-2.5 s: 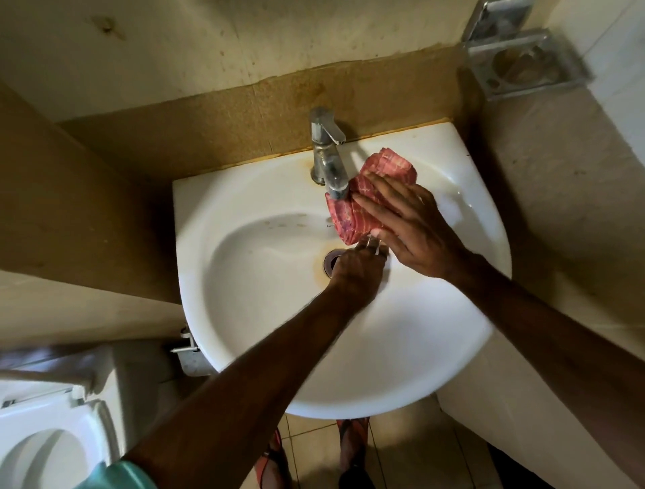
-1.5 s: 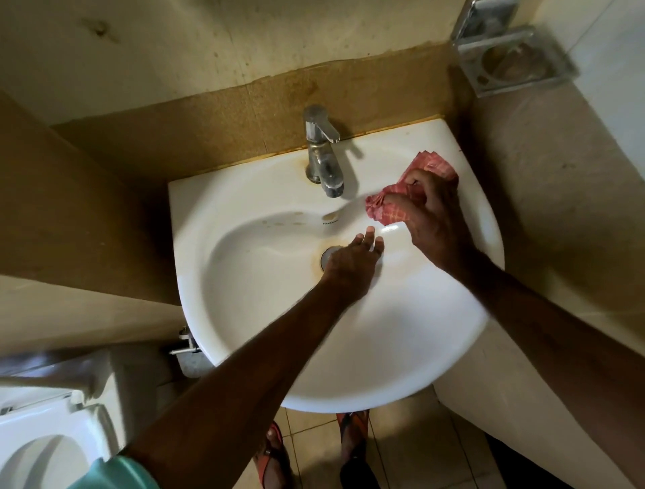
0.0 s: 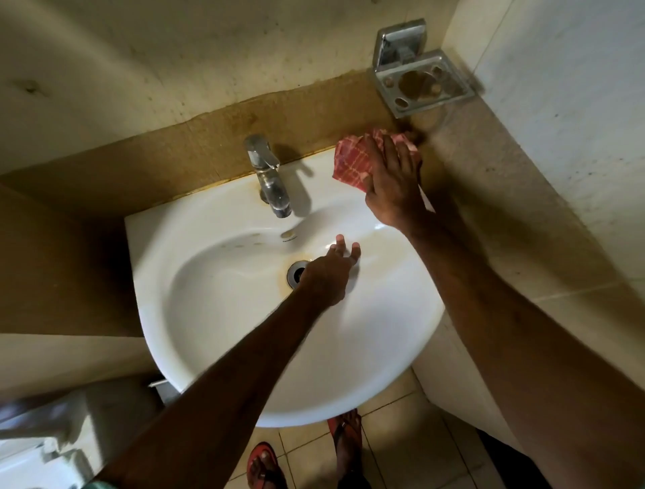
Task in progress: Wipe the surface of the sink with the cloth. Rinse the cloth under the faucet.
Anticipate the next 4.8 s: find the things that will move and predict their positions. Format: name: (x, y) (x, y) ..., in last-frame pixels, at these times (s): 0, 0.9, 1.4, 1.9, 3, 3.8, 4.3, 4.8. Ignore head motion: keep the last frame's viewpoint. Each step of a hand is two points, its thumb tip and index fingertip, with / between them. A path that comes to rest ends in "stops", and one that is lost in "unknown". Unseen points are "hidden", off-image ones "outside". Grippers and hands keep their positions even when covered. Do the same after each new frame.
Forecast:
red checkered cloth: (371, 159) (377, 175) (396, 256) (225, 149) (262, 203) (308, 174) (280, 216) (269, 237)
left hand: (334, 278)/(357, 239) (318, 263)/(326, 214) (304, 279)/(315, 236) (235, 281)/(230, 223) (223, 264)/(222, 217) (223, 260)/(223, 214) (224, 259)/(225, 215) (221, 273)/(229, 228)
right hand: (373, 184)/(374, 141) (392, 193)/(376, 160) (401, 272)/(391, 240) (228, 162)/(220, 118) (277, 217)/(274, 182) (312, 170)/(306, 157) (270, 211)/(279, 202) (270, 218)/(259, 226)

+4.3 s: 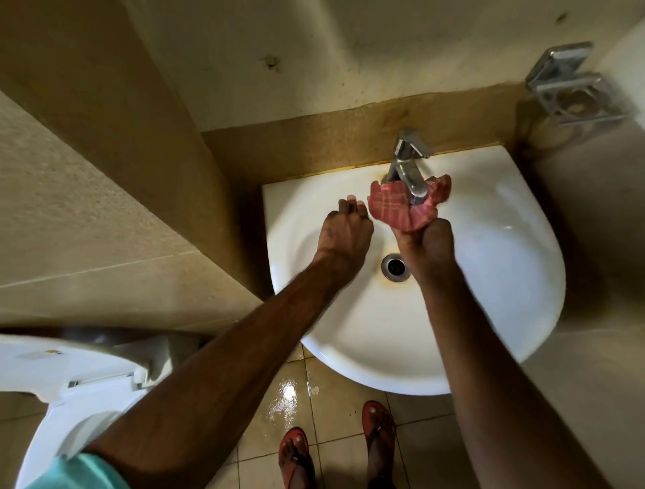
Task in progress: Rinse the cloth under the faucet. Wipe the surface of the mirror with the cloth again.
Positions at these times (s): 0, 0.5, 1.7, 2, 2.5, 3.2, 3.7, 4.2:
red checkered cloth: (406, 207) (410, 221) hidden hidden hidden hidden hidden hidden
right hand: (404, 200)/(403, 195) (420, 204)/(400, 211) unknown

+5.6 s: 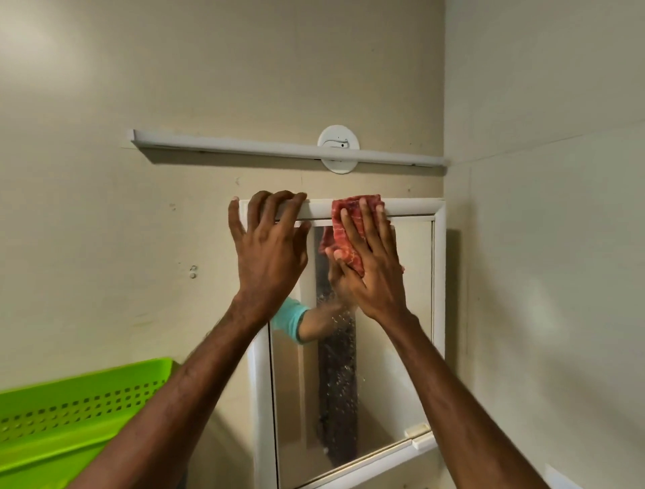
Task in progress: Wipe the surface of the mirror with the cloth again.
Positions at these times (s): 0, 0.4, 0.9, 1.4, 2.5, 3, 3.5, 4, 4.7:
red checkered cloth: (360, 232) (439, 228) (449, 237) (439, 258) (305, 308) (288, 316) (273, 357) (287, 297) (378, 323)
left hand: (306, 227)/(295, 197) (308, 225)/(298, 194) (308, 226)/(298, 195) (305, 225)/(303, 192) (248, 247)/(238, 216) (248, 249)/(241, 216) (246, 259)/(239, 223) (251, 278)/(240, 242) (262, 291)/(240, 253)
right hand: (333, 252)/(352, 211) (436, 221)/(453, 197) (441, 233)/(458, 210) (434, 256)/(447, 230) (289, 330)/(301, 290) (271, 339)/(279, 296) (266, 380)/(263, 333) (278, 321)/(285, 277) (362, 338)/(379, 305)

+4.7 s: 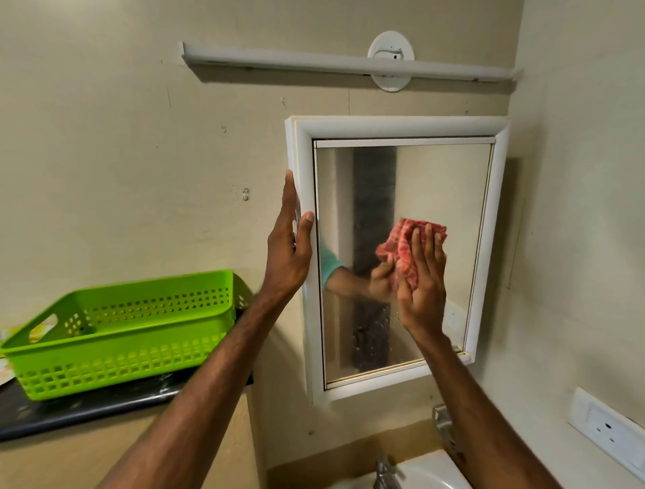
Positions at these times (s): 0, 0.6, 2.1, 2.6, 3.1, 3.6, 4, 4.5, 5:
red checkered cloth: (418, 250) (457, 279) (395, 315) (394, 324) (345, 353) (317, 328) (333, 387) (421, 352) (398, 357)
left hand: (309, 211)/(287, 174) (309, 220)/(288, 191) (310, 260)/(309, 204) (312, 274)/(299, 239) (307, 280)/(298, 242) (298, 287)/(295, 242) (305, 308)/(296, 262) (302, 362)/(306, 298) (338, 346)/(341, 305)
right hand: (401, 264)/(421, 233) (444, 285)/(460, 255) (377, 331)/(393, 298) (380, 340)/(395, 309) (335, 375)/(340, 338) (305, 346)/(311, 310) (332, 415)/(326, 369) (403, 366)/(428, 342) (382, 376)/(401, 343)

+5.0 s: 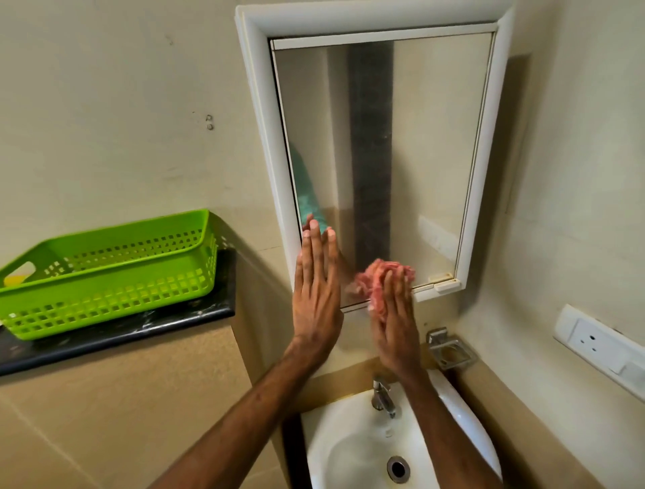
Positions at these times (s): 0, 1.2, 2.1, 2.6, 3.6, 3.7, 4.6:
red checkered cloth: (388, 285) (440, 276) (385, 291) (350, 303) (349, 312) (348, 295) (347, 291)
left hand: (322, 276)/(324, 236) (353, 273)/(378, 231) (306, 292)/(311, 249) (309, 275)/(280, 239) (301, 279)/(280, 241) (302, 286)/(281, 242) (302, 271)/(280, 230)
right hand: (372, 303)/(392, 272) (447, 260)/(466, 267) (374, 285)/(406, 289) (324, 323)/(358, 292) (347, 294)/(337, 277) (344, 280)/(348, 255) (332, 300)/(358, 268)

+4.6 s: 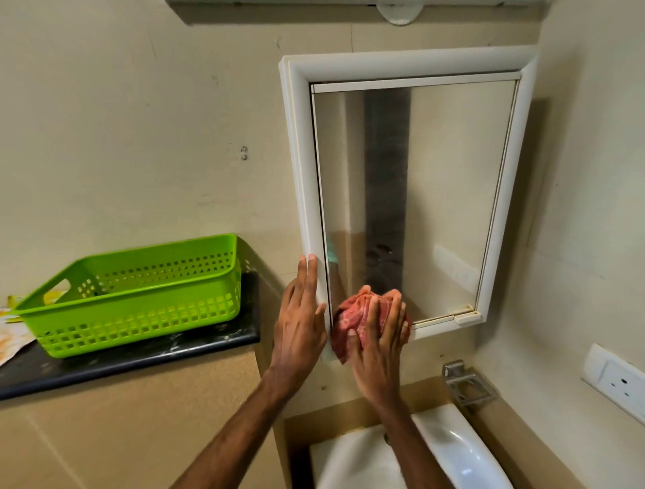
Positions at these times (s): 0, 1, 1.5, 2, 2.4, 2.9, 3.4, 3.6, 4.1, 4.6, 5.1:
red checkered cloth: (367, 321) (397, 295) (437, 260) (453, 239) (450, 226) (414, 217) (396, 201) (474, 175) (497, 147) (478, 112) (362, 117)
left hand: (325, 299)/(306, 259) (322, 311)/(309, 265) (324, 304)/(312, 252) (323, 293)/(320, 245) (319, 272)/(300, 229) (317, 254)/(302, 215) (308, 233)/(302, 195) (313, 229)/(307, 186) (314, 229)/(306, 184) (312, 204)/(297, 153) (312, 205)/(297, 147)
right hand: (350, 329)/(378, 298) (375, 292)/(414, 274) (420, 253)/(459, 240) (443, 235)/(477, 220) (445, 227)/(465, 197) (407, 225)/(414, 182) (383, 210)/(386, 165) (467, 178)/(502, 148) (487, 152)/(524, 116) (469, 115)/(502, 65) (352, 141)/(339, 85)

